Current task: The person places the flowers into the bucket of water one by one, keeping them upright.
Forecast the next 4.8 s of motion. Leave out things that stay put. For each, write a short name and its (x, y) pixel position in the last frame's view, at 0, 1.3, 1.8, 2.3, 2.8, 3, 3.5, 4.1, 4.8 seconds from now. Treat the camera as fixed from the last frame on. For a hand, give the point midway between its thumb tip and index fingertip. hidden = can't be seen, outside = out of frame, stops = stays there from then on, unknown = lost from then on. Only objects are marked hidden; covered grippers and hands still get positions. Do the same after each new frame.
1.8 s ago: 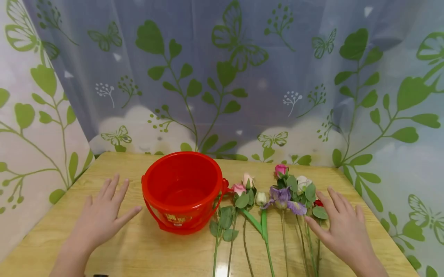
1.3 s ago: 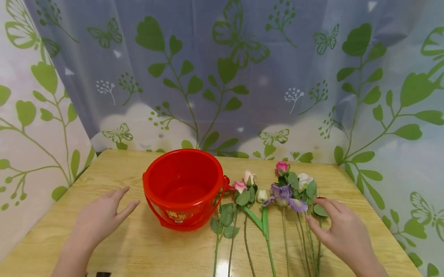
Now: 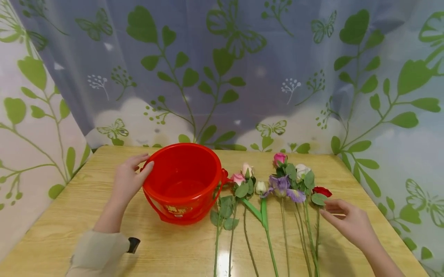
red rose: (321, 195) (321, 195) (321, 195) (321, 195) (321, 195) (323, 194) (332, 191) (341, 179) (348, 159)
right hand: (315, 203) (317, 221) (313, 224) (312, 223) (313, 223) (313, 222) (321, 214) (329, 204) (331, 189)

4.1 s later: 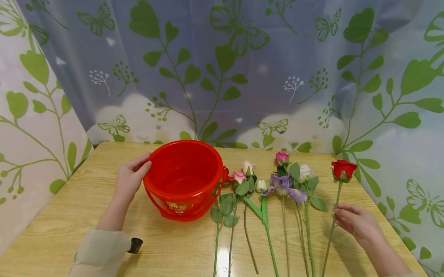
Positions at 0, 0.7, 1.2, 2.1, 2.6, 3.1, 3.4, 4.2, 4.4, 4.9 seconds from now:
red rose: (343, 178) (351, 158) (335, 145) (317, 119) (325, 97) (306, 89) (284, 96) (237, 118) (229, 120) (224, 129)
right hand: (329, 203) (332, 188) (314, 174) (291, 149) (290, 130) (270, 118) (253, 125) (223, 147) (219, 150) (215, 151)

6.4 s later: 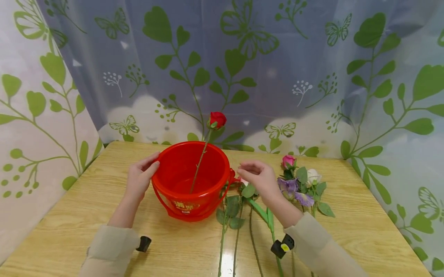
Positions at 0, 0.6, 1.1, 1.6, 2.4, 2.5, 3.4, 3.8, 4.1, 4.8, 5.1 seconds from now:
right hand: (238, 167) (252, 175) (267, 184) (283, 191) (306, 204) (308, 206) (313, 216) (311, 218) (309, 219) (311, 218) (314, 215)

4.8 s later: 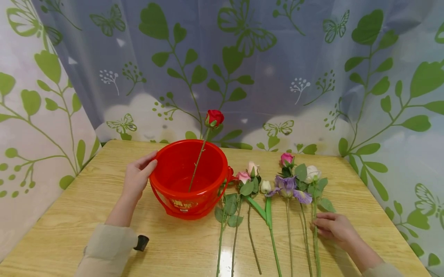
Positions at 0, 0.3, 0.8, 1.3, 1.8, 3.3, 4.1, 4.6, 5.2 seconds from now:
white rose: (313, 181) (318, 178) (326, 163) (317, 152) (297, 138) (280, 65) (275, 57) (244, 78) (229, 96)
right hand: (309, 215) (312, 212) (317, 203) (309, 196) (290, 185) (262, 125) (242, 114) (224, 135) (217, 146)

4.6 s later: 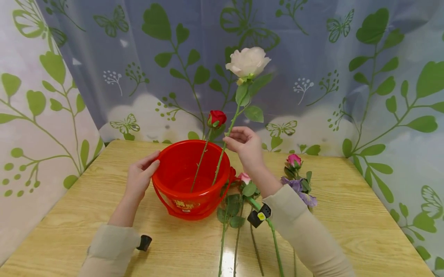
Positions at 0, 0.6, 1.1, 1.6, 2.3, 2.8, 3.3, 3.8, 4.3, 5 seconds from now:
white rose: (246, 78) (232, 96) (232, 106) (229, 113) (227, 118) (230, 123) stops
right hand: (227, 135) (220, 146) (218, 147) (218, 150) (219, 150) (217, 150) (227, 159) (244, 170) (262, 178) (288, 189)

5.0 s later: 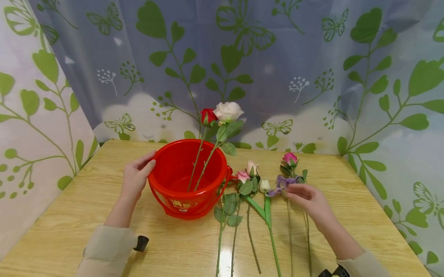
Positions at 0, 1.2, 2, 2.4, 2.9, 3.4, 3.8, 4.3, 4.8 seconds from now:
deep pink rose: (291, 164) (291, 164) (291, 164) (294, 163) (301, 156) (308, 137) (303, 124) (288, 103) (277, 88)
right hand: (284, 188) (304, 204) (302, 209) (303, 208) (306, 204) (310, 194) (305, 187) (288, 177) (275, 167)

